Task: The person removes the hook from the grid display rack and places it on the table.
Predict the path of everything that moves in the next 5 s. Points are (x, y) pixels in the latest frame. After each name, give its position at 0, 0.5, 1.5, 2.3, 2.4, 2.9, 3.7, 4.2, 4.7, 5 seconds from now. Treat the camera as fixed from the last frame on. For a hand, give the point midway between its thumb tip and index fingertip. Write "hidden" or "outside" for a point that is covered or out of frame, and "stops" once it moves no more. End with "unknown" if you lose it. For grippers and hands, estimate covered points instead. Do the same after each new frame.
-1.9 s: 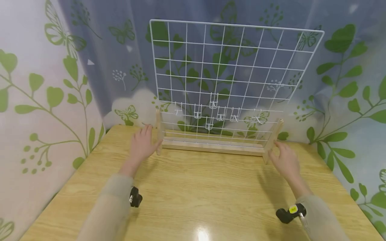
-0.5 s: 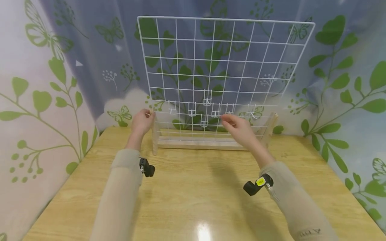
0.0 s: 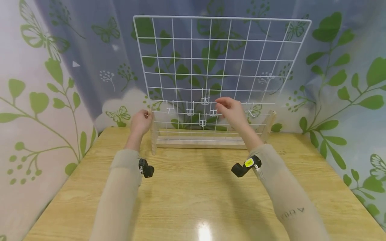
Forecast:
white wire hook: (206, 98) (206, 98) (204, 96) (204, 116) (202, 123) (192, 158) (184, 180) (185, 191) stops
right hand: (215, 104) (209, 97) (203, 97) (204, 117) (202, 124) (193, 157) (185, 178) (186, 175) (196, 164) (202, 153)

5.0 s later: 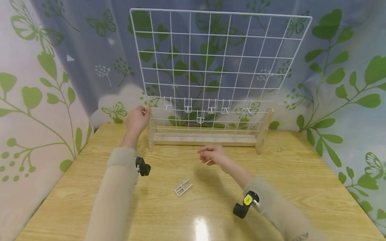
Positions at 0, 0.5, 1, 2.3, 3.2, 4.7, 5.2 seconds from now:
white wire hook: (168, 104) (168, 104) (168, 104) (167, 105) (167, 102) (184, 150) (201, 166)
right hand: (199, 151) (199, 130) (182, 114) (169, 106) (165, 105) (184, 154) (202, 169)

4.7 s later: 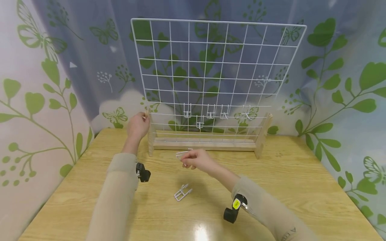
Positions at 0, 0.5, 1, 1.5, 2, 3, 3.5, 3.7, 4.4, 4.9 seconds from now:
white wire hook: (183, 154) (200, 170) (204, 187) (200, 195) stops
right hand: (183, 158) (201, 173) (206, 188) (203, 192) (204, 182) (201, 146) (198, 133) (197, 127) (187, 113) (184, 111)

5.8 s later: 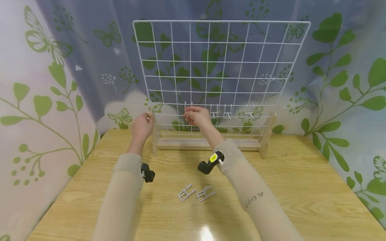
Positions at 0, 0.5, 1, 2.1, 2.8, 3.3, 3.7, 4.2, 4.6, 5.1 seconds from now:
white wire hook: (188, 110) (185, 118) (187, 130) (218, 153) (225, 177) (226, 189) (224, 191) (224, 195) stops
right hand: (186, 111) (184, 120) (187, 132) (217, 153) (224, 176) (226, 186) (224, 187) (224, 185) (227, 176) (228, 156)

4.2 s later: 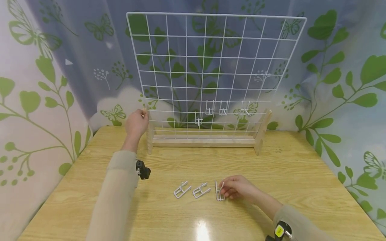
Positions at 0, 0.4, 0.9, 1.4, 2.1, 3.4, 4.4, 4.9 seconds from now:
white wire hook: (209, 108) (209, 108) (209, 108) (209, 108) (209, 108) (208, 110) (207, 111) (211, 126)
right hand: (220, 182) (223, 173) (223, 153) (221, 135) (214, 116) (206, 109) (206, 110) (210, 124)

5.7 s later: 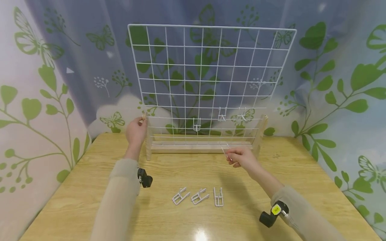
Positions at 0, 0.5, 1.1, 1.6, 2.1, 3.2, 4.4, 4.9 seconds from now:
white wire hook: (227, 153) (234, 167) (237, 187) (234, 194) (232, 198) stops
right hand: (225, 152) (232, 164) (235, 185) (233, 189) (231, 189) (232, 148) (225, 117) (222, 115)

